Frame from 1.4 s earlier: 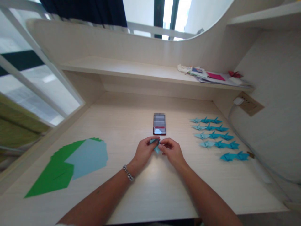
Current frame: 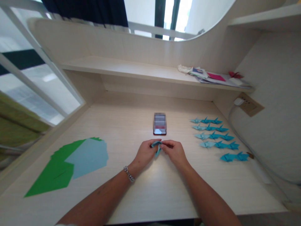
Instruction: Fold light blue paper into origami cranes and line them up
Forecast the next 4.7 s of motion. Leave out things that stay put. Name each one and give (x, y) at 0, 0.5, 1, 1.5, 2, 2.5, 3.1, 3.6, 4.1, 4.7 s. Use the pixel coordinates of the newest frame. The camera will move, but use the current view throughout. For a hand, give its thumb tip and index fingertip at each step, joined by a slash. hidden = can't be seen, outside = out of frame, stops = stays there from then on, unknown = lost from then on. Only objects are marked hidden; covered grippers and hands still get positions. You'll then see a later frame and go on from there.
left hand: (160, 146)/(162, 140) (159, 146)/(161, 140) (159, 146)/(162, 141) (161, 145)/(162, 141) (162, 148)/(162, 140) (163, 149)/(162, 139) (161, 146)/(162, 141) (162, 148)/(164, 147) (162, 149)/(163, 151) (163, 149)/(162, 154)

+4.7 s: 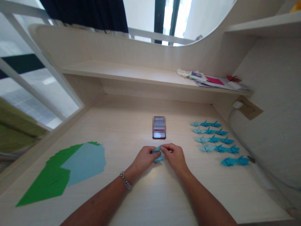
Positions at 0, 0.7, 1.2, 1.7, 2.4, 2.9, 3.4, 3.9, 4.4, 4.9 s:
left hand: (162, 154)/(161, 158) (162, 156)/(160, 160) (160, 150)/(162, 151) (162, 151)/(163, 143) (162, 149)/(162, 142) (164, 156)/(161, 144) (163, 151)/(162, 144) (164, 151)/(162, 144) (165, 154)/(163, 147) (164, 155)/(163, 149)

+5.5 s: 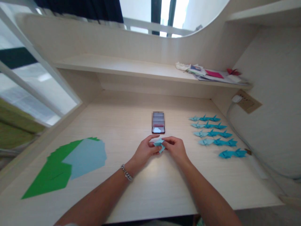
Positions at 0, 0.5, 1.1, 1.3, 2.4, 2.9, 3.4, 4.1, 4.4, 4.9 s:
left hand: (163, 148)/(161, 137) (162, 146)/(162, 139) (158, 141)/(161, 136) (160, 144)/(161, 139) (160, 141)/(161, 141) (160, 141)/(163, 142) (161, 142)/(163, 144) (159, 141)/(162, 139) stops

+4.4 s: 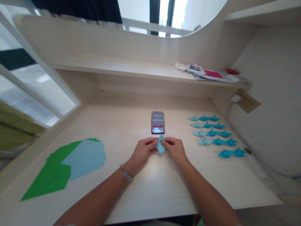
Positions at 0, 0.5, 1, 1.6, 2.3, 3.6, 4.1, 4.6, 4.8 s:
light blue folded origami paper: (161, 145) (161, 145) (159, 145) (159, 146) (160, 149) (161, 153) stops
left hand: (159, 142)/(161, 139) (159, 142)/(161, 139) (159, 142)/(160, 140) (159, 143)/(160, 142) (160, 143)/(161, 145) (163, 148)/(163, 150) stops

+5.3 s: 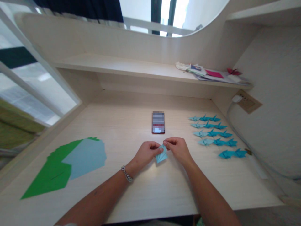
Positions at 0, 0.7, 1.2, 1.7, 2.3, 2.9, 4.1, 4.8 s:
light blue folded origami paper: (161, 154) (162, 153) (162, 154) (159, 144) (161, 144) (160, 142) (161, 146) (160, 149)
left hand: (164, 150)/(164, 151) (165, 150)/(164, 152) (164, 149)/(164, 151) (161, 144)/(160, 138) (162, 145)/(160, 139) (164, 146)/(161, 140) (161, 144)/(161, 140) (158, 145)/(160, 143)

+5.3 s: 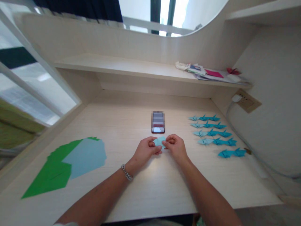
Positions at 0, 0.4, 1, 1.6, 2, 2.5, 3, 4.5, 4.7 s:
left hand: (163, 147)/(161, 142) (164, 149)/(161, 146) (162, 145)/(161, 145) (159, 142)/(158, 137) (160, 142)/(159, 138) (157, 140)/(159, 136) (157, 140)/(157, 133) (160, 144)/(161, 141) (159, 141)/(162, 145)
right hand: (163, 142)/(166, 141) (162, 143)/(164, 137) (163, 141)/(164, 141) (164, 142)/(163, 137) (162, 143)/(162, 139) (163, 142)/(161, 139) (163, 146)/(159, 141) (163, 141)/(161, 142) (163, 140)/(162, 143)

